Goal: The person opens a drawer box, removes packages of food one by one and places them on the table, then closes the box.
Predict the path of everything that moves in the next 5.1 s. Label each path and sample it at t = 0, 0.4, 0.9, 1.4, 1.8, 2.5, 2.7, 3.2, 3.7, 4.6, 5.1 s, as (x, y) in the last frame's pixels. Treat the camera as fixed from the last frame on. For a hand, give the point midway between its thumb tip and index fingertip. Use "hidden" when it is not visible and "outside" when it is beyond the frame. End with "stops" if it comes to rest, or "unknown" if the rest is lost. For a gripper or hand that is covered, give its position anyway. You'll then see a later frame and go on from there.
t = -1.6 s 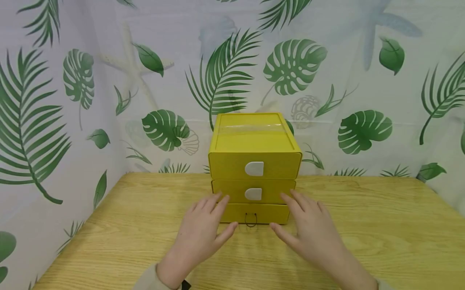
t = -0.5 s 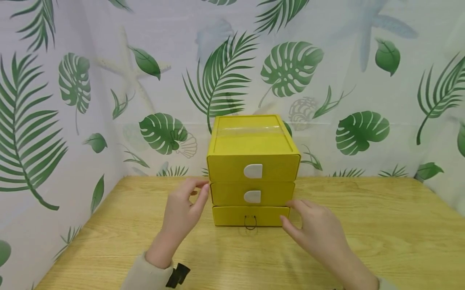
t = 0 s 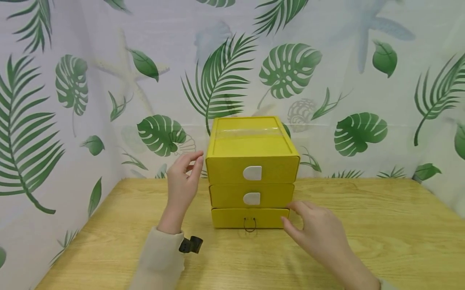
right hand: (287, 208) (290, 208) (289, 208) (290, 206) (290, 204) (279, 186) (273, 180) (261, 176) (251, 171) stops

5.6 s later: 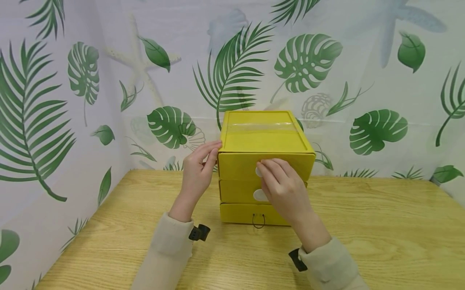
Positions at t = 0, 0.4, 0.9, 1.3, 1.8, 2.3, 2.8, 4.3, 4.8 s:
yellow top drawer with white handle: (266, 167) (266, 169) (267, 172) (267, 173) (268, 175) (268, 177) (269, 179) (269, 186) (270, 188)

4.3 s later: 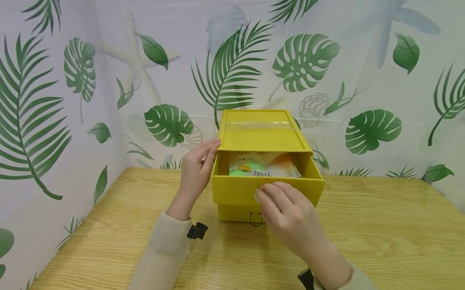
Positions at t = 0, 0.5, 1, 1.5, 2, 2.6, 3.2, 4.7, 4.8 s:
yellow top drawer with white handle: (267, 184) (268, 186) (270, 188) (270, 192) (270, 197) (271, 202) (270, 206) stops
right hand: (266, 191) (266, 193) (267, 196) (267, 200) (266, 205) (266, 211) (267, 216) (269, 221) (269, 221)

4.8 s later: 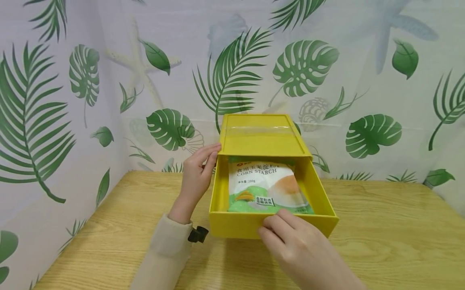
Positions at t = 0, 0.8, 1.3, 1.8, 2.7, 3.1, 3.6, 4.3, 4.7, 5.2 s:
yellow top drawer with white handle: (272, 213) (273, 216) (272, 221) stops
white and green corn starch bag: (267, 188) (267, 188) (267, 188) (267, 188) (267, 188) (267, 188) (267, 188) (254, 191) (252, 192) (250, 191)
right hand: (269, 226) (268, 226) (266, 232) (266, 234) (293, 207) (293, 190) (293, 194) (285, 196) (285, 197) (280, 195)

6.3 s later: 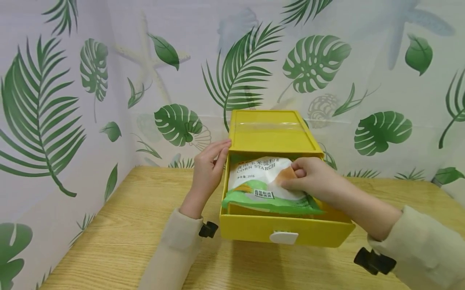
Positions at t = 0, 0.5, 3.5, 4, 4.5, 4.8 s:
white and green corn starch bag: (270, 185) (278, 183) (390, 201) (378, 214) (368, 224) (361, 230)
right hand: (287, 177) (293, 168) (386, 186) unknown

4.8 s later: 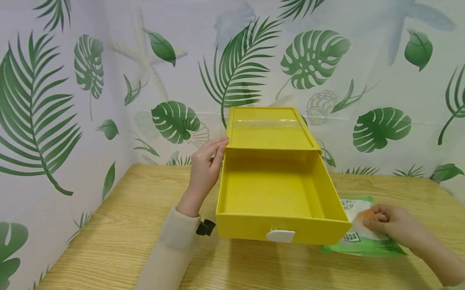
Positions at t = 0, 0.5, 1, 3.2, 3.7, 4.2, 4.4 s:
white and green corn starch bag: (359, 226) (353, 232) (355, 234) hidden hidden (338, 184) (337, 182)

